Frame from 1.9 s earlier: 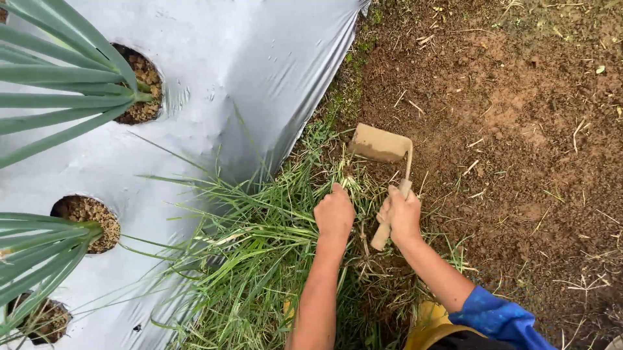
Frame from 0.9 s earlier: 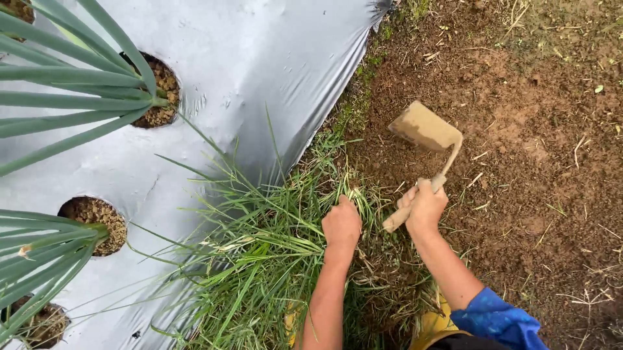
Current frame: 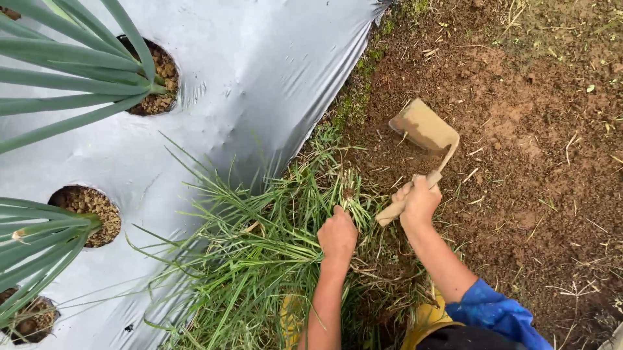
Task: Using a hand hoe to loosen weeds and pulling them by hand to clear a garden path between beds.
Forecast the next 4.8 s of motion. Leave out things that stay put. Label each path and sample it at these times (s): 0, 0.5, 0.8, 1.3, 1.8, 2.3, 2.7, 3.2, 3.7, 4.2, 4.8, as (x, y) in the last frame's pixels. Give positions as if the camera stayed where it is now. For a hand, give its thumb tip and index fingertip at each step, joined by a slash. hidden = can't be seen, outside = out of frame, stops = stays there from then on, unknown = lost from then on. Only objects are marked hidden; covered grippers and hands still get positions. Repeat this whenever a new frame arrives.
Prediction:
hand hoe with wooden handle: (434, 134) (448, 128) (368, 187) (374, 187) (399, 159) (399, 128) (363, 117) (382, 112) (362, 120) (340, 142) (346, 160)
clump of long grass weeds: (292, 251) (288, 289) (285, 302) (267, 282) stops
small leafy weed tuft: (326, 138) (326, 138) (326, 138) (326, 138) (323, 141) (319, 145) (321, 151) (319, 155) (322, 164) (307, 187) (313, 187)
left hand: (348, 217)/(339, 213) (336, 249)/(327, 246) (333, 248)/(326, 246) (345, 196)/(329, 180) (330, 151)/(332, 128) (314, 154)/(318, 144) (318, 149)/(319, 141) (317, 152)/(318, 143) (320, 163)/(322, 157) (311, 191)/(311, 186) (323, 183)/(315, 182)
right hand: (415, 175)/(409, 187) (427, 176)/(425, 185) (367, 233)/(368, 239) (376, 232)/(375, 243) (398, 201)/(400, 209) (399, 167)/(394, 187) (361, 164)/(363, 179) (375, 163)/(377, 171) (360, 168)/(362, 176) (346, 190)/(347, 198) (347, 210)/(350, 218)

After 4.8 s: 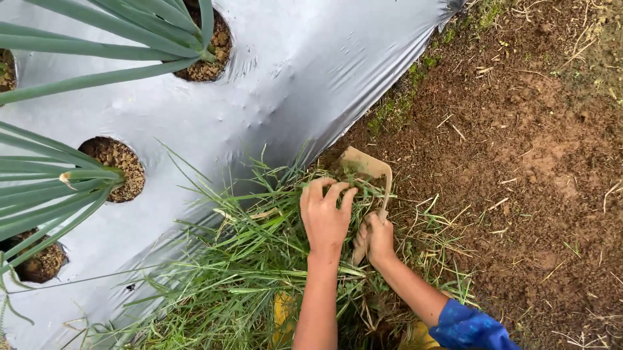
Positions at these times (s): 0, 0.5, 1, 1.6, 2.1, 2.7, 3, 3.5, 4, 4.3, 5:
hand hoe with wooden handle: (375, 168) (375, 150) (367, 172) (405, 158) (348, 166) (371, 156) (361, 176) (386, 183) (416, 136) (351, 170) (385, 143)
clump of long grass weeds: (274, 274) (274, 274) (274, 274) (274, 274) (274, 274) outside outside (261, 337) (261, 337) (261, 337) hidden
tangled bunch of green weeds: (290, 209) (294, 209) (289, 211) (290, 209) (296, 226) (311, 246) (306, 246) (304, 220) (310, 232) (311, 235) (318, 262)
left hand: (352, 188)/(344, 185) (324, 200)/(313, 196) (322, 190)/(316, 180) (313, 197)/(319, 191) (317, 237)/(323, 229) (345, 297)/(341, 280) (343, 299)/(340, 296) (340, 203)/(321, 191) (339, 226)/(333, 221) (340, 238)/(336, 233) (353, 269)/(345, 267)
right hand: (367, 219)/(369, 227) (373, 201)/(373, 207) (368, 227)/(371, 235) (396, 207)/(395, 226) (369, 212)/(373, 227) (388, 210)/(389, 229) (393, 221)/(398, 232) (409, 233)/(419, 245) (408, 195)/(410, 209) (386, 215)/(395, 224) (394, 200)/(395, 224)

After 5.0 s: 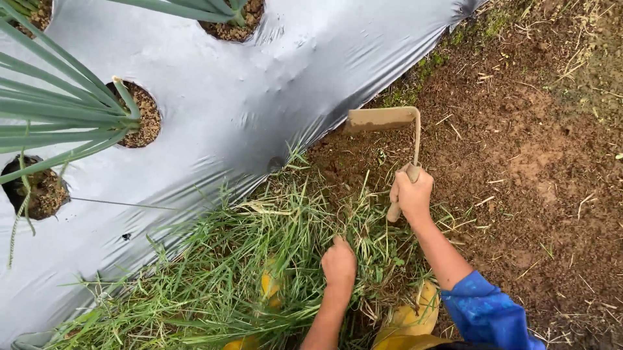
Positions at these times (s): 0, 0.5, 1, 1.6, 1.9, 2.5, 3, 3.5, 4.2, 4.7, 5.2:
hand hoe with wooden handle: (396, 119) (464, 121) (423, 165) (384, 170) (406, 179) (489, 185) (511, 139) (419, 159) (477, 136) (499, 128) (458, 123)
tangled bunch of green weeds: (311, 238) (307, 241) (311, 228) (305, 244) (302, 239) (317, 237) (318, 243) (317, 247) (322, 247) (322, 247) (317, 245)
left hand: (346, 246)/(338, 244) (326, 262)/(319, 269) (344, 231)/(341, 215) (341, 271)/(342, 270) (336, 261)/(334, 260) (384, 243)/(387, 230) (377, 258)/(375, 247) (379, 284)/(373, 258) (381, 278)/(376, 253) (372, 265)/(376, 259) (368, 260)/(369, 255)
right hand: (398, 174)/(396, 195) (444, 169)/(442, 178) (417, 207)/(415, 213) (386, 213)/(384, 226) (402, 222)/(400, 227) (465, 220)/(465, 226) (480, 175)/(482, 183) (414, 201)/(415, 206) (450, 177)/(450, 185) (463, 175)/(467, 178) (434, 169)/(439, 173)

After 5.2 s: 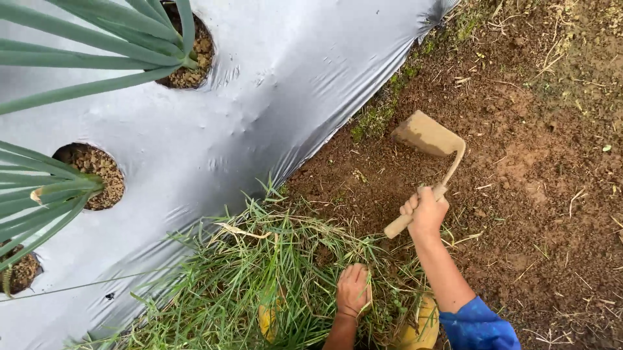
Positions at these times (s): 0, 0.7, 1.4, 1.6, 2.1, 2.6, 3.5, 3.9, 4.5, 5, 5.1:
hand hoe with wooden handle: (438, 141) (387, 163) (450, 154) (392, 168) (390, 179) (392, 207) (423, 251) (502, 206) (439, 262) (580, 205) (576, 209)
left hand: (365, 280)/(365, 275) (367, 278)/(369, 270) (366, 276)/(368, 273) (370, 276)/(362, 259) (369, 278)/(369, 275) (363, 281)/(371, 269) (414, 269)/(413, 243) (391, 271)/(404, 259) (430, 297)/(446, 277) (440, 282)/(429, 274) (448, 279)/(436, 272)
right hand: (418, 190)/(424, 195) (378, 212)/(384, 216) (422, 205)/(427, 210) (380, 218)/(386, 222) (383, 228)/(388, 233) (429, 260)/(432, 245) (426, 311)/(431, 323) (485, 249)/(487, 260) (424, 313)/(427, 321) (551, 240)/(551, 246) (534, 243)/(534, 247)

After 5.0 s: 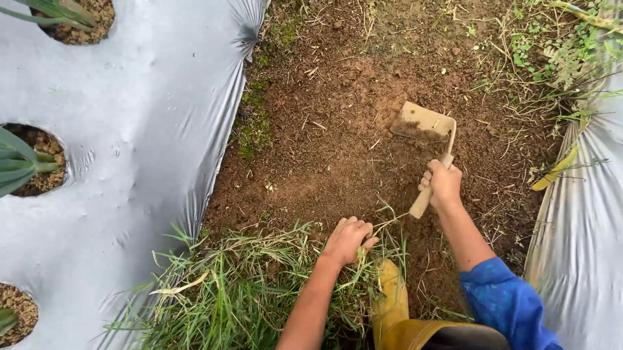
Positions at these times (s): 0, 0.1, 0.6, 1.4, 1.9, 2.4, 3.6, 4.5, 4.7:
hand hoe with wooden handle: (432, 125) (432, 130) (399, 169) (461, 174) (402, 199) (389, 213) (216, 208) (227, 183) (256, 224)
tangled bunch of green weeds: (268, 284) (268, 284) (268, 284) (268, 284) (268, 284) (257, 289) (249, 294) (272, 305) (270, 307)
left hand: (375, 242)/(364, 241) (376, 237)/(366, 236) (379, 236)/(372, 231) (379, 238)/(375, 231) (382, 251)/(374, 227) (323, 239)/(320, 219) (243, 268)/(238, 267) (276, 269)/(273, 263) (278, 270)/(275, 264)
right hand: (430, 163)/(432, 167) (421, 172)/(421, 175) (400, 213)/(400, 220) (447, 216)/(446, 222) (408, 240)/(408, 247) (397, 235)/(401, 240) (250, 225)/(266, 229) (263, 210)/(270, 222) (295, 240)/(299, 247)

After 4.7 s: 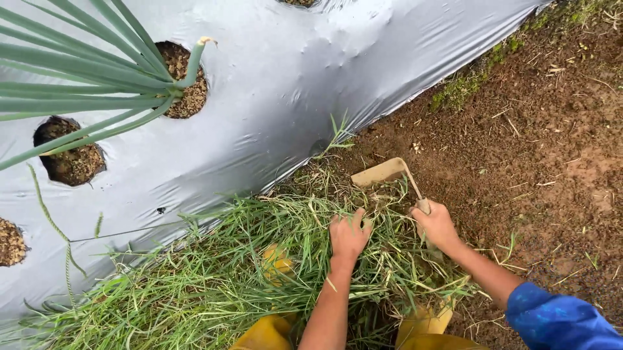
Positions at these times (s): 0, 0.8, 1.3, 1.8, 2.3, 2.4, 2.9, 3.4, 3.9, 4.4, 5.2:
hand hoe with wooden handle: (390, 170) (448, 158) (426, 206) (531, 182) (508, 243) (510, 247) (536, 204) (508, 192) (468, 196) (443, 241) (441, 303)
tangled bunch of green weeds: (329, 241) (335, 244) (344, 242) (347, 244) (362, 246) (363, 246) (341, 239) (341, 242) (340, 242) (340, 253) (332, 278)
left hand: (370, 221)/(365, 213) (380, 236)/(379, 224) (414, 239)/(409, 221) (417, 230)/(418, 220) (418, 227)/(415, 221) (420, 230)/(416, 225) (373, 259)/(395, 244) (386, 255)/(398, 246) (391, 254)/(398, 250) (405, 294)/(411, 254) outside/(410, 313)
right hand: (415, 211)/(417, 220) (455, 199)/(452, 207) (430, 250)/(428, 264) (511, 223)/(508, 230) (490, 286)/(487, 293) (492, 286)/(489, 291) (500, 242)/(494, 247) (476, 235)/(473, 246) (454, 238)/(453, 246) (420, 284)/(421, 296) outside

